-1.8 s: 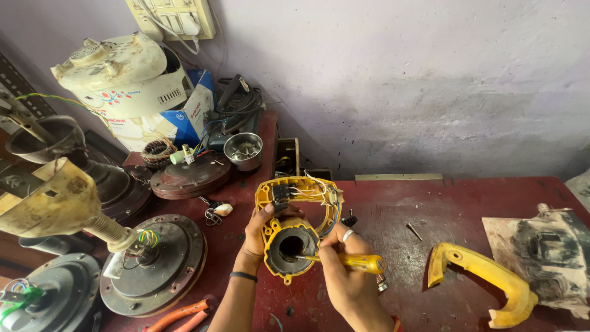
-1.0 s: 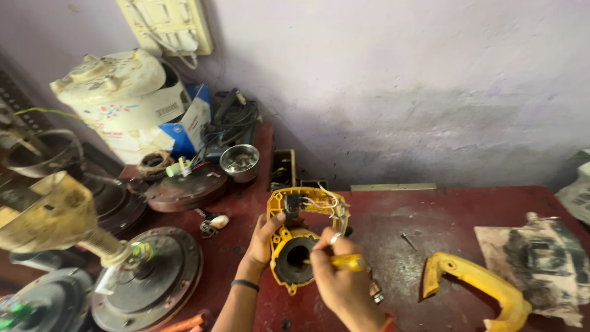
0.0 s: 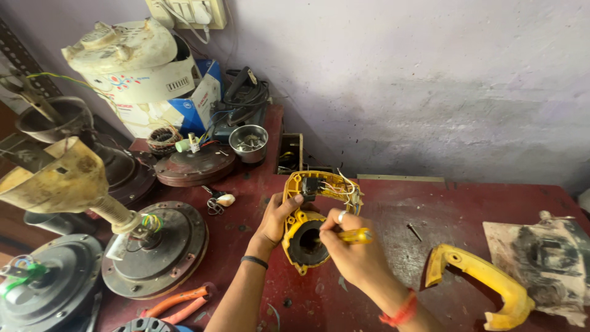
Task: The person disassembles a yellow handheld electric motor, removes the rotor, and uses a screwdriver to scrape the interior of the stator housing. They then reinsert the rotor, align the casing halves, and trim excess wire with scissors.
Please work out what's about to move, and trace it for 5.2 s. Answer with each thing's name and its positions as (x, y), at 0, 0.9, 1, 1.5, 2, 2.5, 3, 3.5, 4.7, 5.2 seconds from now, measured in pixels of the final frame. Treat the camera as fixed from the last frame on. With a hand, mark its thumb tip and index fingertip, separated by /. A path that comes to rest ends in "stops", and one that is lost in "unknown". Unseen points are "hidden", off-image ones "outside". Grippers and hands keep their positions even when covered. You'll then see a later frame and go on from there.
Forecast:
yellow motor housing with handle: (313, 223) (311, 227) (310, 224) (306, 212) (294, 218) (291, 220) (292, 216) (295, 216) (311, 214) (300, 218)
yellow-handled screwdriver: (344, 237) (345, 238) (346, 241) (427, 240) (419, 258) (398, 260) (371, 262) (328, 267) (359, 242) (345, 247)
left hand: (300, 197)/(311, 200) (297, 200)/(310, 202) (294, 199)/(308, 199) (286, 183)/(292, 172) (283, 181)/(283, 183) (261, 171)/(280, 188) (289, 183)/(288, 180) (287, 182)/(286, 183) (270, 164)/(283, 188) (256, 168)/(279, 183)
right hand: (323, 232)/(327, 236) (323, 238)/(324, 244) (319, 237)/(320, 243) (418, 225)/(415, 229) (395, 263)/(392, 248) (374, 267)/(371, 257) (352, 267)/(345, 254) (306, 261)/(312, 260) (347, 244)/(345, 244) (334, 246)/(335, 254)

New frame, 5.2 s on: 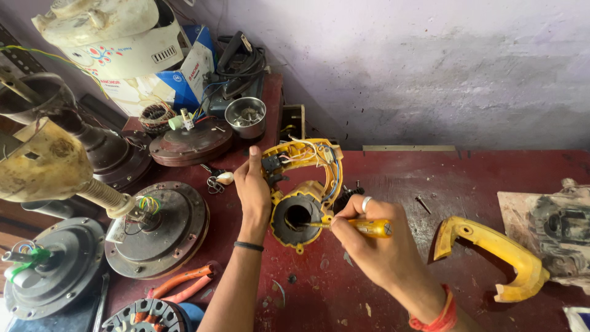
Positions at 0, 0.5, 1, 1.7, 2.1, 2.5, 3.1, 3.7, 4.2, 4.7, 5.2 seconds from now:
yellow motor housing with handle: (301, 196) (311, 197) (311, 196) (314, 197) (311, 197) (308, 196) (308, 194) (313, 197) stops
yellow-handled screwdriver: (350, 226) (354, 228) (345, 216) (347, 225) (353, 224) (354, 215) (346, 222) (350, 229) (349, 211) (347, 212) (349, 220)
left hand: (251, 145)/(277, 159) (265, 144)/(283, 168) (266, 144)/(283, 169) (270, 144)/(283, 172) (264, 147)/(283, 167) (255, 149)/(279, 164) (257, 147)/(279, 166) (267, 145)/(284, 170) (271, 145)/(281, 176) (262, 147)/(278, 169) (267, 148)/(284, 168)
right hand: (338, 225)/(339, 234) (339, 222)/(342, 233) (330, 215)/(336, 227) (331, 220)/(332, 231) (337, 217)/(339, 231) (345, 209)/(347, 224) (329, 218)/(332, 232) (333, 221)/(336, 234) (334, 212)/(341, 224) stops

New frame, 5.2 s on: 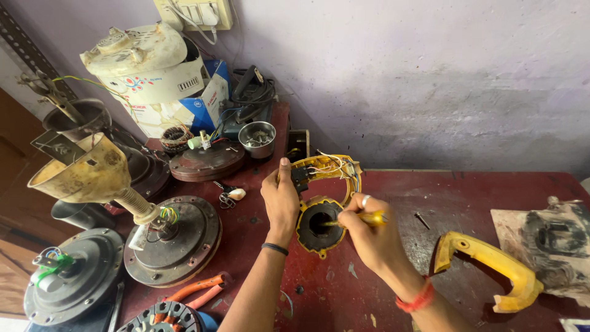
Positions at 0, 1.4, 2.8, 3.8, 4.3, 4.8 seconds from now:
yellow motor housing with handle: (323, 203) (313, 193) (326, 201) (337, 203) stops
yellow-handled screwdriver: (356, 219) (362, 229) (396, 219) (375, 226) (376, 224) (372, 206)
left hand: (283, 157)/(296, 177) (265, 156)/(285, 172) (318, 153)/(325, 169) (341, 154)/(345, 166) (349, 155)/(353, 166) (341, 154)/(346, 165)
right hand: (342, 210)/(347, 223) (351, 220)/(351, 231) (389, 214)/(386, 220) (367, 237)/(364, 221) (367, 232)/(362, 222) (357, 215)/(355, 209)

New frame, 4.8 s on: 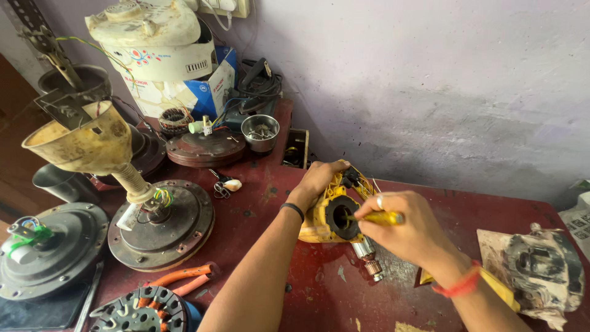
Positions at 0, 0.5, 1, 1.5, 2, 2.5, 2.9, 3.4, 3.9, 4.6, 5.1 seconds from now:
yellow motor housing with handle: (336, 208) (334, 210) (333, 212) (337, 212) (336, 210) (336, 213) (336, 210) (314, 205) (315, 201) (323, 197) (316, 203)
yellow-handled screwdriver: (374, 218) (379, 217) (369, 214) (392, 206) (386, 220) (371, 222) (419, 222) (451, 251) (434, 252) (417, 233) (402, 233)
left hand: (345, 164)/(348, 175) (344, 166)/(347, 174) (348, 169)/(348, 180) (347, 169)/(349, 184) (344, 167)/(348, 177) (352, 168)/(354, 180) (344, 162)/(349, 175) (290, 161)/(303, 169) (274, 171)/(268, 176) (290, 172)/(280, 179) (275, 187)/(266, 189)
right hand: (358, 225)/(357, 219) (361, 221)/(366, 224) (355, 222)/(361, 226) (376, 202)/(374, 209) (362, 227)/(360, 221) (351, 223)/(350, 216) (408, 216)/(397, 217) (465, 245)/(461, 253) (447, 245)/(440, 252) (418, 233)/(410, 229) (397, 230)/(390, 229)

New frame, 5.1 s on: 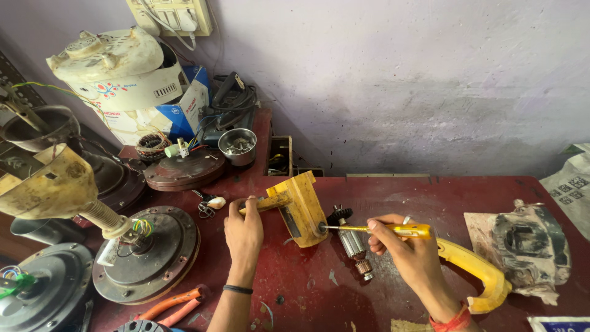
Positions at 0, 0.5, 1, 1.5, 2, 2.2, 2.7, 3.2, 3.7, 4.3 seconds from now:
yellow-handled screwdriver: (380, 229) (373, 233) (361, 231) (365, 226) (357, 229) (350, 230) (364, 229) (375, 275) (348, 310) (348, 310)
left hand: (252, 198)/(246, 200) (258, 201)/(275, 178) (278, 186)/(264, 198) (276, 190)/(264, 199) (303, 186)/(280, 196) (304, 184)/(282, 191) (304, 183)/(288, 182) stops
right hand: (376, 226)/(371, 224) (365, 230)/(360, 228) (344, 240)/(342, 235) (371, 206)/(364, 208) (376, 216)/(366, 217) (368, 219)/(367, 233) (386, 202)/(371, 201) (402, 280)/(394, 273) (386, 275)/(355, 260) (296, 322)/(317, 271)

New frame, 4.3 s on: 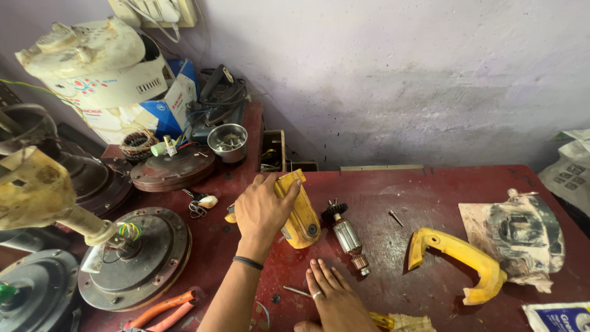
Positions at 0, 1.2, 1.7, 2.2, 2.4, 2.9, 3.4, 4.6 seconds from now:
yellow motor housing with handle: (293, 208) (291, 209) (290, 212) (285, 215) (283, 217) (282, 213) (288, 211) (302, 202)
yellow-handled screwdriver: (347, 309) (347, 309) (347, 309) (353, 274) (353, 208) (318, 162) (351, 216) (340, 271)
left hand: (297, 182)/(277, 182) (295, 180)/(281, 177) (293, 186)/(277, 185) (279, 194)/(268, 194) (279, 185)/(265, 186) (277, 184)/(269, 185) (295, 175)/(285, 178) (317, 168)/(303, 175)
right hand: (293, 320)/(313, 268) (308, 223)/(306, 198) (328, 265)/(330, 261) (365, 270)/(363, 259) (368, 187)/(359, 183) (330, 143)/(332, 134) (345, 219)/(353, 210) (329, 283)/(334, 274)

